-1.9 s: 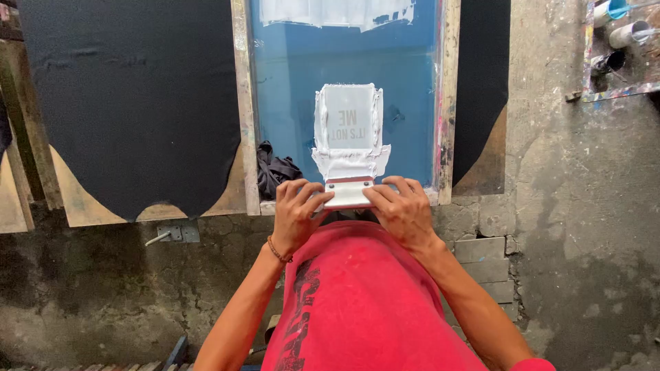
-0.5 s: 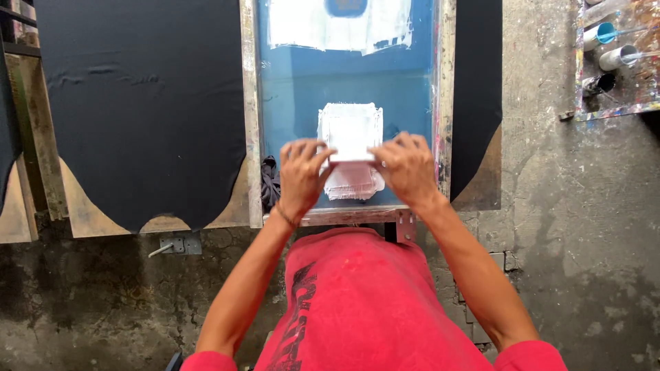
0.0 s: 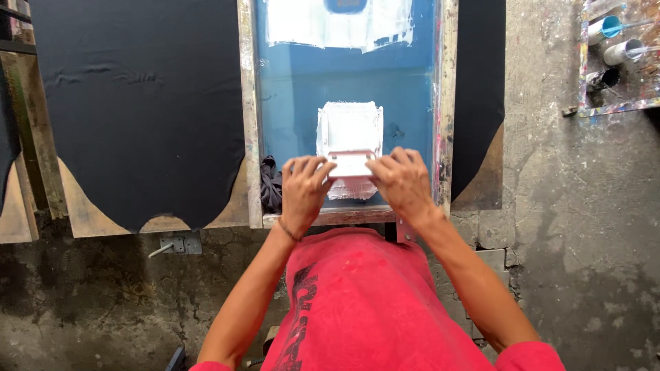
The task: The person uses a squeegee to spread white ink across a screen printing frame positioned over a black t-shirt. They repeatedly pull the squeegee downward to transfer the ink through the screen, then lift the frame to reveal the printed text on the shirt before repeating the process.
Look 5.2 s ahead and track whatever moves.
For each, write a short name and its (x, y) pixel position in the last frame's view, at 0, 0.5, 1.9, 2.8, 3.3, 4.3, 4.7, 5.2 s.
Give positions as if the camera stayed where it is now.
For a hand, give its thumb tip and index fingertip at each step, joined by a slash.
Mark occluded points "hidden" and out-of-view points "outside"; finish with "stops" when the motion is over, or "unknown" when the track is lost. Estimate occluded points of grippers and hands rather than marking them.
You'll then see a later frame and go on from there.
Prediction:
small metal-handled squeegee: (351, 165) (351, 130) (353, 183) (354, 211) (353, 212) (355, 210) (356, 211) (362, 219)
wooden screen printing frame with blue mesh: (349, 106) (349, 106) (349, 106) (349, 111) (348, 106) (352, 115) (352, 125) (354, 129)
left hand: (337, 175)/(334, 167) (335, 139)/(334, 129) (337, 195)/(338, 184) (265, 168)/(240, 149) (264, 168)/(245, 149) (266, 166)/(248, 148) (266, 164)/(249, 147) (271, 177)/(253, 161)
right hand: (368, 178)/(370, 168) (366, 138)/(373, 132) (374, 195)/(372, 184) (426, 166)/(453, 140) (434, 166)/(454, 140) (432, 167)/(450, 140) (435, 165)/(452, 139) (439, 171)/(454, 142)

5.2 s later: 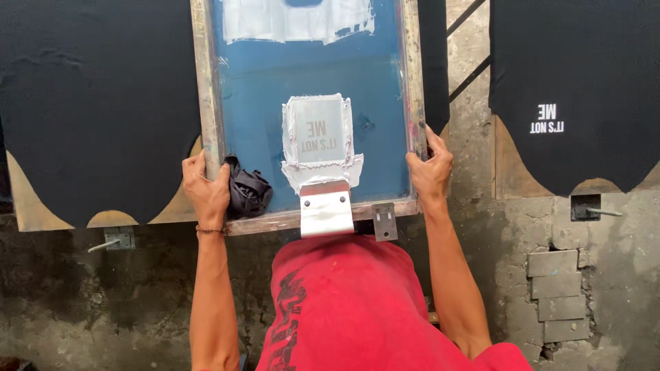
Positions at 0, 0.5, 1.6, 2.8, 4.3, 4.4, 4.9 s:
small metal-handled squeegee: (326, 209) (326, 209) (318, 204) (312, 212) stops
wooden screen printing frame with blue mesh: (312, 106) (312, 108) (308, 122) (360, 119) stops
left hand: (227, 165)/(206, 147) (222, 161)/(202, 142) (224, 158)/(206, 142) (517, 180)/(521, 162) (477, 111)/(472, 108) (484, 108)/(476, 106) (477, 100)/(466, 95)
right hand: (410, 157)/(425, 125) (412, 157)/(426, 125) (401, 159)/(418, 131) (530, 187)/(527, 180) outside outside outside

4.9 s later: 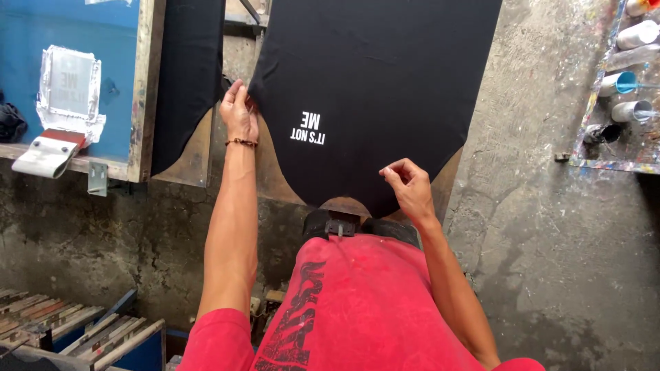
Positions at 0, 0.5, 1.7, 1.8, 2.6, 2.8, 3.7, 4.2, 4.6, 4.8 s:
wooden screen printing frame with blue mesh: (70, 82) (70, 82) (70, 82) (70, 82) (70, 82) (70, 82) (70, 82) (70, 82) (32, 66) (31, 67)
left hand: (246, 87)/(240, 80) (237, 96)/(233, 87) (412, 202)/(425, 190) (406, 207)/(419, 195) (249, 275)/(260, 267) (214, 273)/(222, 264) outside outside outside outside
right hand: (386, 170)/(383, 170) (387, 168)/(387, 173) (428, 185)/(426, 181) (423, 187)/(415, 181) (280, 266)/(266, 260) (234, 263)/(224, 258) (61, 151)/(53, 144) (88, 128)/(82, 102) (105, 138)/(105, 118) (107, 140)/(114, 118)

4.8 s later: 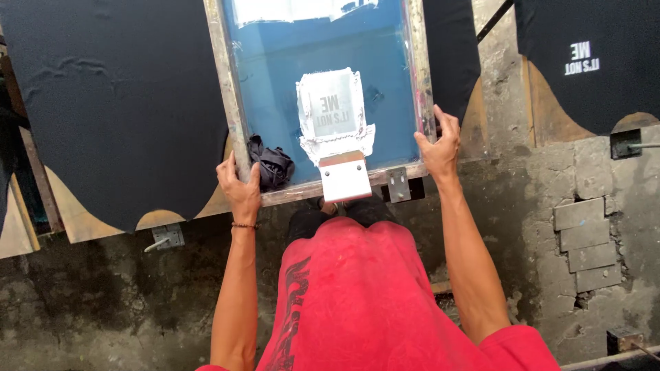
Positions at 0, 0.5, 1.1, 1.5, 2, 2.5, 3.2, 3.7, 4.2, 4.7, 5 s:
small metal-handled squeegee: (344, 177) (346, 176) (344, 177) (340, 166) (337, 156) (329, 97) (336, 129) (336, 127) (326, 80) (335, 136) (325, 80)
wooden screen printing frame with blue mesh: (324, 93) (323, 91) (320, 74) stops
left hand: (257, 165)/(232, 151) (253, 164)/(232, 145) (328, 209)/(321, 179) (325, 178)/(325, 168) (322, 167)/(321, 159) (311, 105)/(310, 95) (327, 135)/(321, 131) (322, 137)/(319, 129) (310, 90)/(308, 78) (318, 139)/(315, 128) (309, 90)/(306, 77)
right hand: (417, 135)/(435, 105) (420, 135)/(436, 103) (362, 193)/(358, 179) (357, 174)/(355, 165) (355, 165)/(351, 154) (344, 99)/(345, 89) (351, 126)/(356, 118) (347, 132)/(350, 121) (337, 84)/(342, 73) (346, 131)/(349, 121) (338, 83)/(340, 73)

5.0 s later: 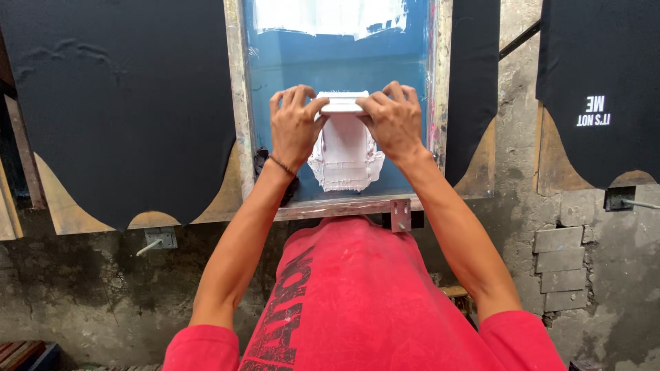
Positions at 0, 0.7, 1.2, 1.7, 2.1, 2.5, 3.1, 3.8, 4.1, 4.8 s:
small metal-handled squeegee: (342, 104) (345, 172) (347, 202) (349, 203) (348, 202) (348, 203) (343, 201) (339, 204) stops
wooden screen printing frame with blue mesh: (340, 102) (340, 102) (340, 102) (343, 106) (343, 102) (341, 107) (333, 111) (325, 111) (324, 110) (329, 124)
left hand: (327, 115)/(325, 104) (329, 183)/(329, 174) (335, 222)/(327, 202) (259, 145)/(233, 126) (254, 144)/(236, 124) (254, 144)/(236, 123) (247, 145)/(227, 125) (239, 151)/(220, 131) (237, 149)/(220, 129) (241, 146)/(223, 125)
right hand: (357, 114)/(361, 105) (361, 183)/(360, 174) (362, 225)/(364, 212) (423, 153)/(452, 126) (429, 154)/(447, 126) (430, 152)/(448, 126) (424, 147)/(440, 119) (420, 146)/(434, 115) (421, 149)/(436, 118) (421, 155)/(436, 126)

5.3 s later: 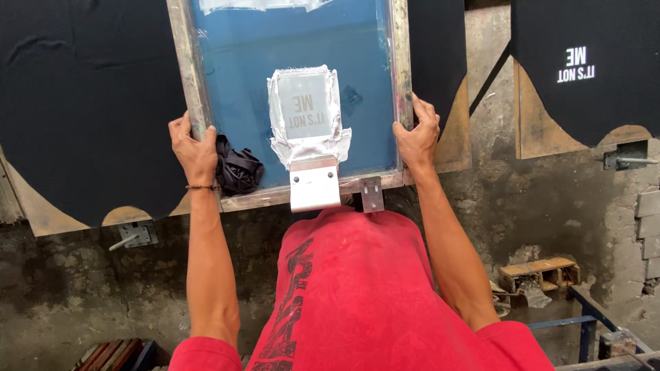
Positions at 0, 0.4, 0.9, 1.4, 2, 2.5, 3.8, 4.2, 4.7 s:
small metal-handled squeegee: (315, 184) (311, 187) (311, 176) (292, 179) (301, 171) (311, 134) (288, 92) (295, 140) (293, 119)
left hand: (210, 129)/(189, 108) (224, 142)/(207, 130) (301, 190)/(292, 177) (280, 189)/(275, 175) (293, 181)/(288, 170) (302, 144)/(298, 133) (283, 108)/(277, 95) (286, 148)/(282, 138) (287, 132)/(283, 124)
right hand: (397, 127)/(413, 94) (340, 184)/(343, 157) (332, 182)/(329, 171) (312, 190)/(309, 180) (326, 176)/(322, 168) (331, 150)/(333, 139) (310, 104)/(311, 91) (315, 142)/(319, 135) (316, 130)/(318, 119)

